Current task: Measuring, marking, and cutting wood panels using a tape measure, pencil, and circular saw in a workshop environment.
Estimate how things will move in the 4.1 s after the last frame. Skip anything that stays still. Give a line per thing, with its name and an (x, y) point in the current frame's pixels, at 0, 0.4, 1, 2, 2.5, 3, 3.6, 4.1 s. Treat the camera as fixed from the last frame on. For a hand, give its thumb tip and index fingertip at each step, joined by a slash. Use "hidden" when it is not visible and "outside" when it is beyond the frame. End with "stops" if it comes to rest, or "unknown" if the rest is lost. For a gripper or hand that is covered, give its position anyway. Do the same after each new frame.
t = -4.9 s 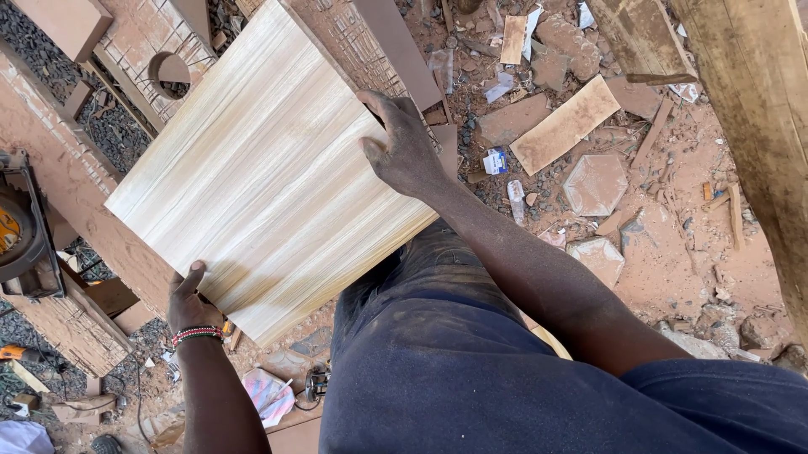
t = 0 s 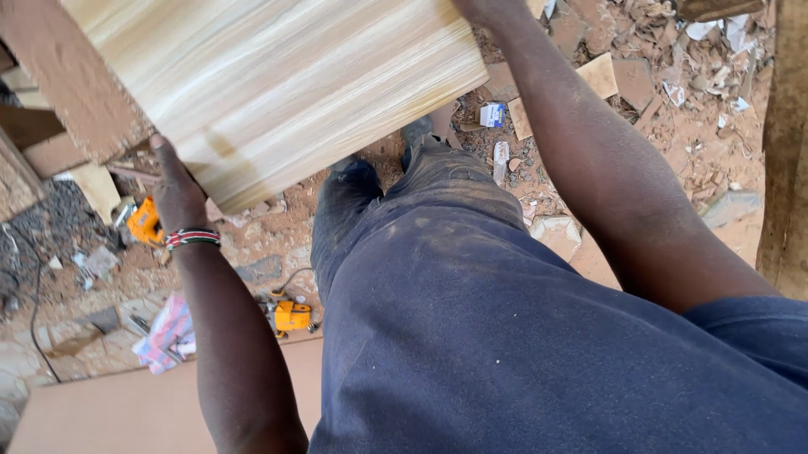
square wood-grain panel: (284, 69) (296, 32) (326, 18) (325, 15) (336, 3) (331, 4) (316, 11) (288, 20)
left hand: (159, 135)/(199, 163) (75, 34)/(119, 78) outside/(56, 2) (98, 24)/(92, 38) (182, 139)/(185, 149) (202, 173)/(208, 179) (211, 187)/(207, 189) (220, 189)/(210, 189)

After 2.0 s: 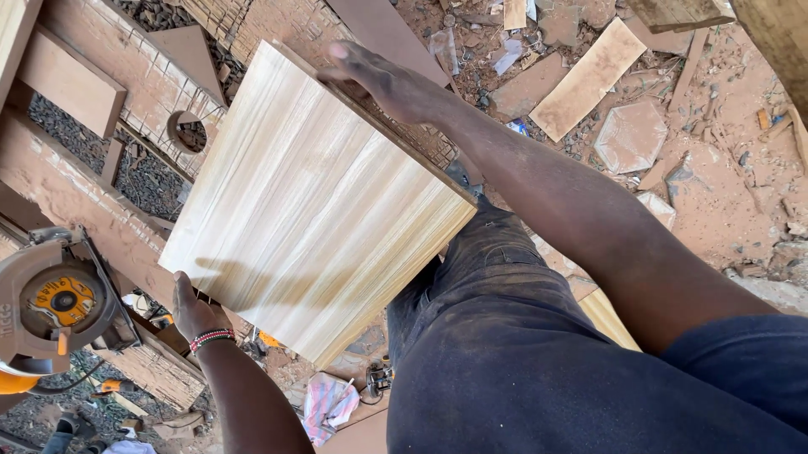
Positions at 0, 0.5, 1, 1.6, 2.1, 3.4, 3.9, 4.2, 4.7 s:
square wood-grain panel: (309, 208) (309, 205) (308, 198) (303, 205) (292, 220) (333, 199) (344, 187) (326, 201) (285, 245)
square wood-grain panel: hidden hidden hidden hidden hidden (242, 292) (255, 282) (244, 286) (248, 283)
left hand: (181, 275)/(182, 275) (256, 313)/(262, 316) (276, 334)/(284, 331) (286, 340)/(286, 336) (293, 340)/(288, 337) (320, 330)/(309, 328) (327, 314)/(317, 306) (325, 329)/(311, 322) (295, 380)/(292, 354)
right hand: (345, 63)/(315, 70) (486, 193)/(453, 169) (487, 198)/(469, 193) (479, 189)/(467, 187) (421, 195)/(423, 166) (433, 149)/(471, 129) (419, 180)/(482, 135) (400, 185)/(460, 151) (276, 294)/(282, 242)

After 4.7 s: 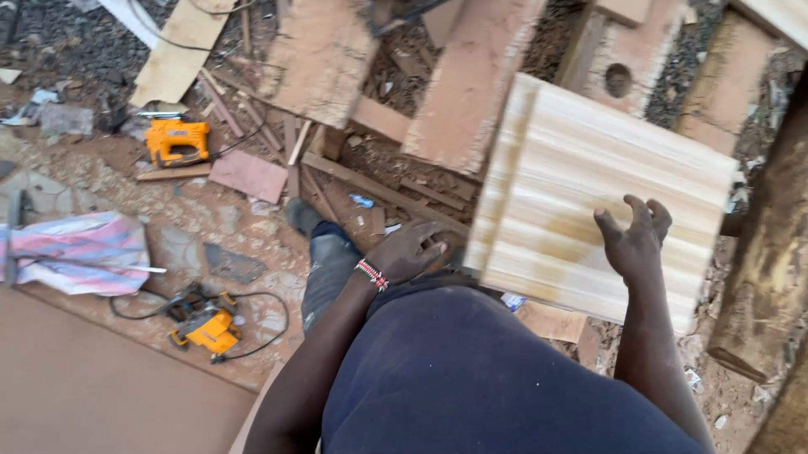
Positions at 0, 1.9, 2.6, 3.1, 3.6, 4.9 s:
left hand: (442, 250)/(444, 231) outside outside outside outside outside
right hand: (599, 216)/(629, 205) outside outside outside outside outside

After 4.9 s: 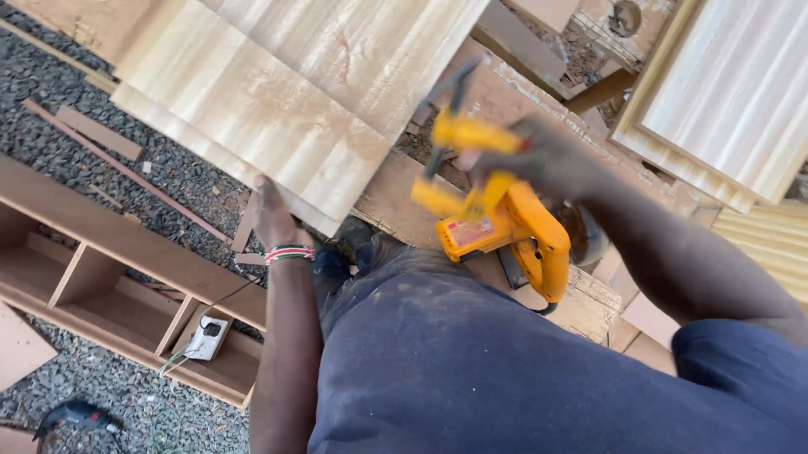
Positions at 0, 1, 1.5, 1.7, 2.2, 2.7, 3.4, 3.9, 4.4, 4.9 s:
yellow bar clamp: (457, 151) (724, 59) (698, 48) stops
red pencil: hidden hidden hidden hidden (369, 62) (257, 302) (205, 372) (315, 221) (369, 161) (418, 80)
orange tape measure: hidden hidden outside outside (382, 64) (300, 273) (265, 332) (344, 207) (367, 166) (426, 89)
narrow wood-grain board: (259, 107) (259, 107) (284, 121) (336, 60) (369, 32) stops
long wood-grain panel: (353, 44) (336, 80) (356, 57) (356, 38) (324, 110) (286, 157) (289, 189) stops
left hand: (259, 176)/(265, 189) (240, 246)/(257, 262) (339, 151)/(265, 133) (385, 90)/(318, 68) (257, 234)/(203, 278) (253, 260)/(259, 257) (241, 350)/(253, 349) (238, 335)/(248, 338) (241, 337)/(246, 345) (262, 288)/(233, 293)
right hand: (472, 166)/(481, 194) (703, 86)/(738, 73) outside outside (387, 82)/(369, 61) (300, 299)/(284, 268) (263, 360)/(244, 331) (349, 215)/(338, 194) (394, 170)/(375, 145) (436, 98)/(418, 76)

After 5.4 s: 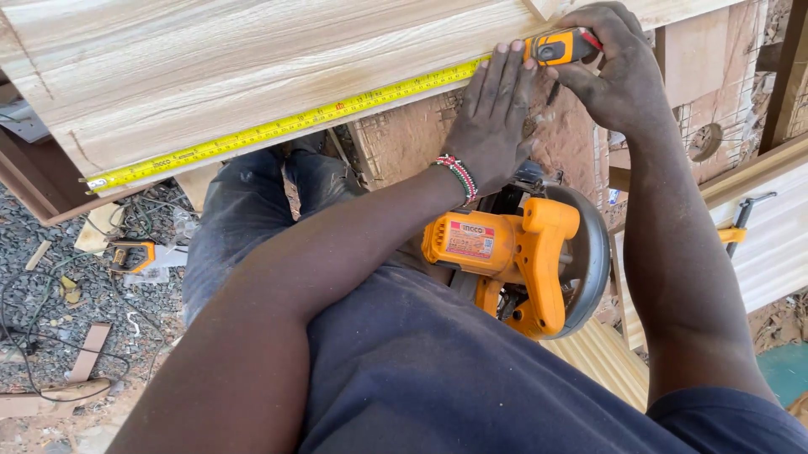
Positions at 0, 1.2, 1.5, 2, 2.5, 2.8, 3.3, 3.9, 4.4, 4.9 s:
red pencil: (591, 42) (524, 53) (528, 50) (525, 43) (523, 36) (519, 47) (514, 54) stops
orange tape measure: (558, 48) (610, 29) (605, 31) (606, 32) (609, 37) (609, 38) (603, 32) (599, 27) stops
left hand: (544, 131)/(532, 62) (552, 153)/(547, 79) (550, 157)/(544, 77) (547, 166)/(536, 94) (550, 166)/(540, 85) (551, 161)/(538, 94) (531, 135)/(544, 93) (533, 131)/(543, 92) (535, 135)/(544, 91) (536, 144)/(545, 91)
right hand: (546, 68)/(561, 27) (539, 13)/(504, 35) (526, 12)/(526, 56) (497, 70)/(491, 19) (482, 57)/(497, 59) (492, 70)/(490, 65) (490, 67)/(489, 65) (490, 67)/(483, 63) stops

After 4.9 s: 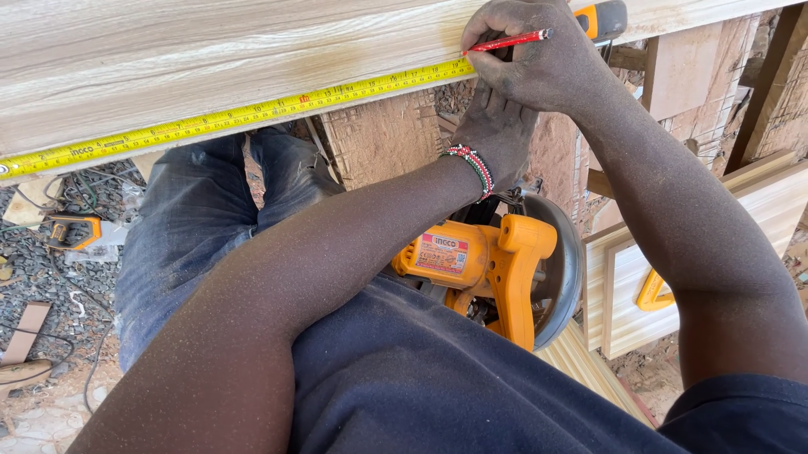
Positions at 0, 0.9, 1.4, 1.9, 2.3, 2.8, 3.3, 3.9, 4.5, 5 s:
red pencil: (508, 42) (511, 42) (559, 43) (610, 44) (650, 44) outside outside outside outside outside
orange tape measure: (600, 23) (602, 23) (615, 21) (584, 55) (587, 57) outside outside outside outside outside
left hand: (521, 146)/(536, 89) (531, 157)/(540, 80) (533, 165)/(547, 66) (525, 164)/(545, 67) (529, 171)/(549, 68) outside outside outside outside outside

